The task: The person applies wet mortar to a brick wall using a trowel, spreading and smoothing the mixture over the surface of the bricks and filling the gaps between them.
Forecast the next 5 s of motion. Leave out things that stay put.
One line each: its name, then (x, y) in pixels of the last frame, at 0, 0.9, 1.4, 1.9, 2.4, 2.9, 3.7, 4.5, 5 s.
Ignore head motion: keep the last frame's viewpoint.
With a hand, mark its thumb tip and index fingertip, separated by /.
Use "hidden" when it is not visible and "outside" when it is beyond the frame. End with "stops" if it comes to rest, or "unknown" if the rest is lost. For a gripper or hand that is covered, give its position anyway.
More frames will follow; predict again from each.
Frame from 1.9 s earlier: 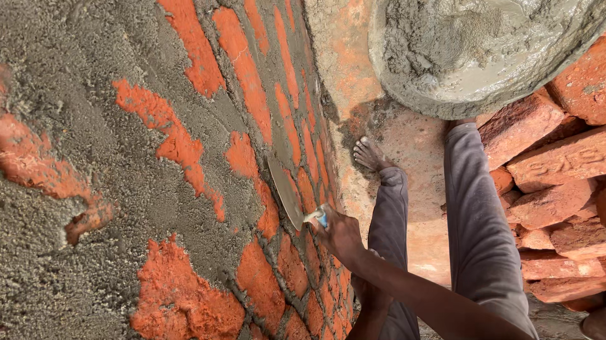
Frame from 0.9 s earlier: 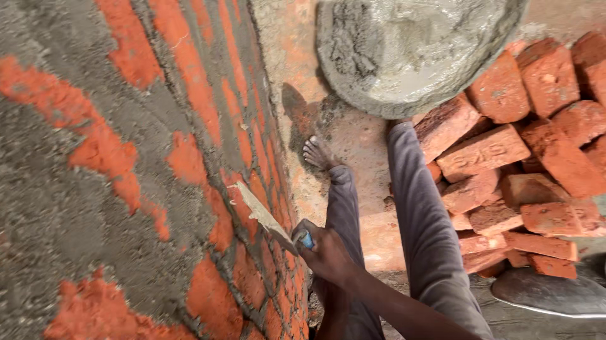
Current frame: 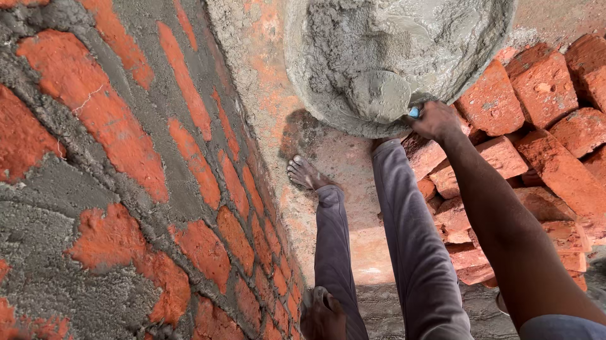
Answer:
steel trowel with blue handle: (388, 100) (200, 33) (199, 19) outside outside (152, 44) (183, 107) (189, 35) (205, 132)
left hand: (329, 295)/(321, 292) (341, 288)/(334, 285) (340, 270)/(326, 265) (338, 266)/(326, 262) (342, 274)/(329, 269) (338, 281)/(326, 278) (339, 269)/(331, 268) (344, 288)/(335, 285) (338, 282)/(328, 276)
right hand: (401, 119)/(420, 115) (242, 92)/(253, 72) (241, 93)/(258, 63) (228, 100)/(247, 68) (204, 66)/(226, 42) (223, 112)/(233, 88) (226, 183)/(242, 143) (223, 102)/(247, 93) (248, 184)/(263, 155)

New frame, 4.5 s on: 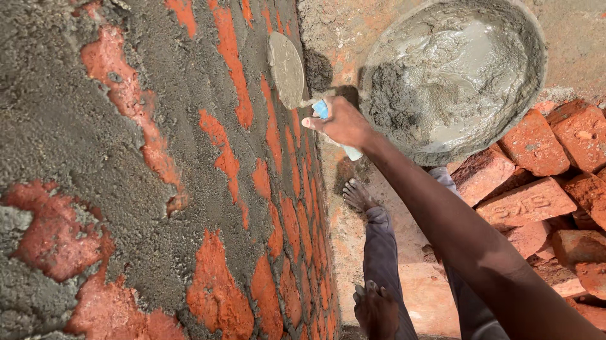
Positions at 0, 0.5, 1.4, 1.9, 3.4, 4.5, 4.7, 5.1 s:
steel trowel with blue handle: (291, 81) (292, 145) (317, 227) (444, 143) (330, 195) (294, 182) (306, 160) (305, 167)
left hand: (383, 289)/(373, 288) (377, 284)/(367, 280) (368, 288)/(358, 284) (362, 324)/(353, 322) (381, 334)/(355, 324) (369, 319)/(348, 320) stops
right hand: (307, 125)/(321, 120) (320, 183)/(330, 164) (340, 262)/(346, 248) (452, 171)/(468, 179) (340, 222)/(344, 218) (318, 214)/(323, 204) (317, 197)/(320, 193) (320, 197)/(325, 185)

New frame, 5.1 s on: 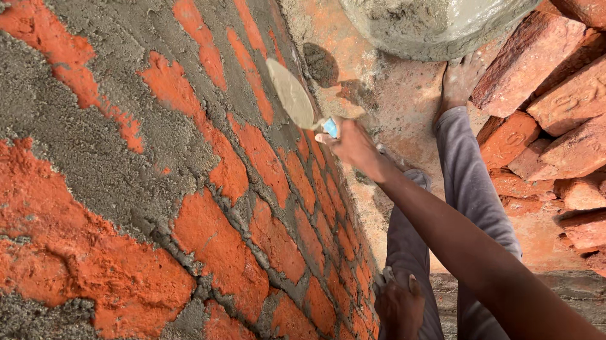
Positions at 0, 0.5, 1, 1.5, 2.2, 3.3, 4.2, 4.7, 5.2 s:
steel trowel with blue handle: (296, 102) (311, 126) (294, 150) (288, 151) (309, 203) (391, 18) outside (373, 132) (314, 192)
left hand: (412, 275)/(394, 286) (408, 273)/(382, 275) (407, 271)/(380, 264) (408, 270)/(385, 268) (398, 246)/(395, 249) (401, 39)/(389, 50) (467, 38)/(454, 49) (376, 146)/(365, 156) (349, 195)/(349, 199)
right hand: (325, 138)/(328, 122) (329, 158)/(338, 143) (331, 191)/(337, 185) (326, 188)/(336, 177) (343, 242)/(360, 218) (457, 114)/(459, 105) (505, 100)/(494, 98) (555, 105)/(562, 84) (533, 135)/(547, 111)

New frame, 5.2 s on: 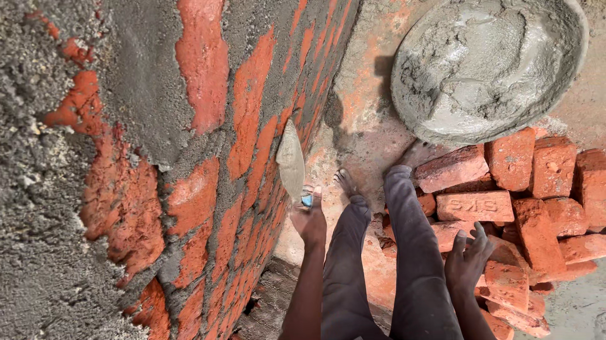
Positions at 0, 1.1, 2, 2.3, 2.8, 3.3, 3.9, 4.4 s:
steel trowel with blue handle: (293, 168) (311, 139) (300, 171) (292, 187) (303, 169) (308, 161) (315, 124) (291, 153)
left hand: (319, 190)/(314, 193) (330, 171)/(320, 172) (325, 200)/(317, 200) (308, 216)/(304, 212) (324, 194)/(317, 198) (331, 188)/(325, 190) (337, 156)/(333, 160) (319, 192)/(317, 178)
right hand: (462, 234)/(479, 225) (438, 241)/(457, 232) (442, 236)/(460, 228) (442, 237)/(459, 228) (439, 238)/(456, 232) (439, 242)/(455, 235) (444, 239)/(459, 233) (446, 236)/(462, 230)

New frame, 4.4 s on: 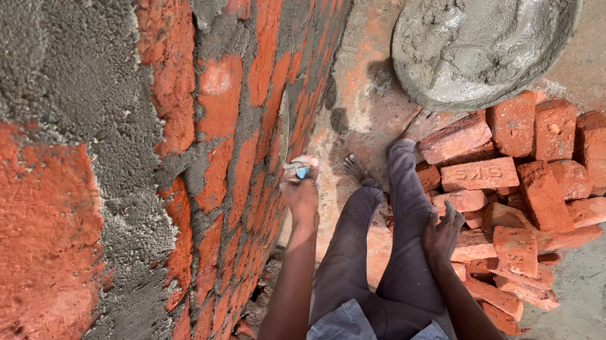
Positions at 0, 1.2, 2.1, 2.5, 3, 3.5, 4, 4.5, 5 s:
steel trowel with blue handle: (285, 137) (403, 77) (423, 80) (452, 95) (471, 106) (280, 130) (274, 132) (273, 143) (285, 134)
left hand: (314, 172)/(310, 159) (372, 84)/(369, 87) (400, 90)/(394, 89) (427, 103)/(411, 103) (433, 139)/(423, 138) (305, 163)/(301, 165) (301, 164)/(296, 165) (300, 178)/(296, 173) (312, 170)/(308, 177)
right hand: (435, 209)/(450, 203) (422, 214)/(435, 206) (433, 210)/(436, 208) (436, 215)/(437, 210) (442, 237)/(453, 233) (462, 251)/(475, 245) (475, 265)/(484, 262) (479, 260)/(489, 256) (471, 260)/(480, 255)

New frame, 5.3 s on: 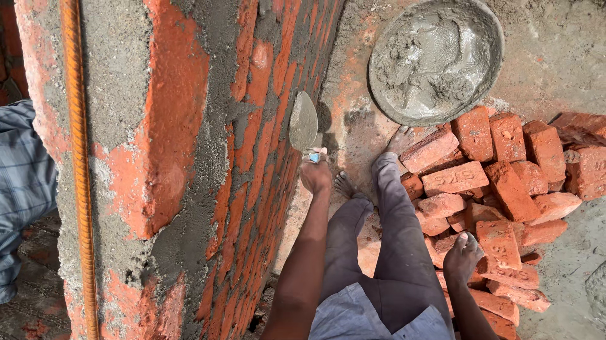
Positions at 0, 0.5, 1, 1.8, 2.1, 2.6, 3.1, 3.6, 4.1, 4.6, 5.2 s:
steel trowel with blue handle: (304, 127) (302, 146) (275, 185) (273, 192) (300, 168) (284, 172) (328, 176) (355, 71) (370, 140) (397, 124) (474, 153)
left hand: (323, 153)/(319, 161) (320, 173)/(318, 179) (303, 207)/(297, 209) (298, 220)/(297, 224) (318, 199)/(313, 204) (307, 200)/(303, 199) (333, 208)/(316, 214) (363, 96)/(355, 101) (343, 144)/(340, 146) (378, 132)/(371, 132) (429, 171)/(417, 162)
right hand: (463, 235)/(467, 235) (464, 231)/(468, 229) (464, 232)/(467, 230) (465, 233)/(465, 232) (454, 237)/(449, 244) (457, 241)/(455, 243) (406, 248)/(416, 243) (392, 238)/(411, 230) (390, 245)/(407, 236) (394, 245)/(409, 238) (441, 275)/(451, 280)

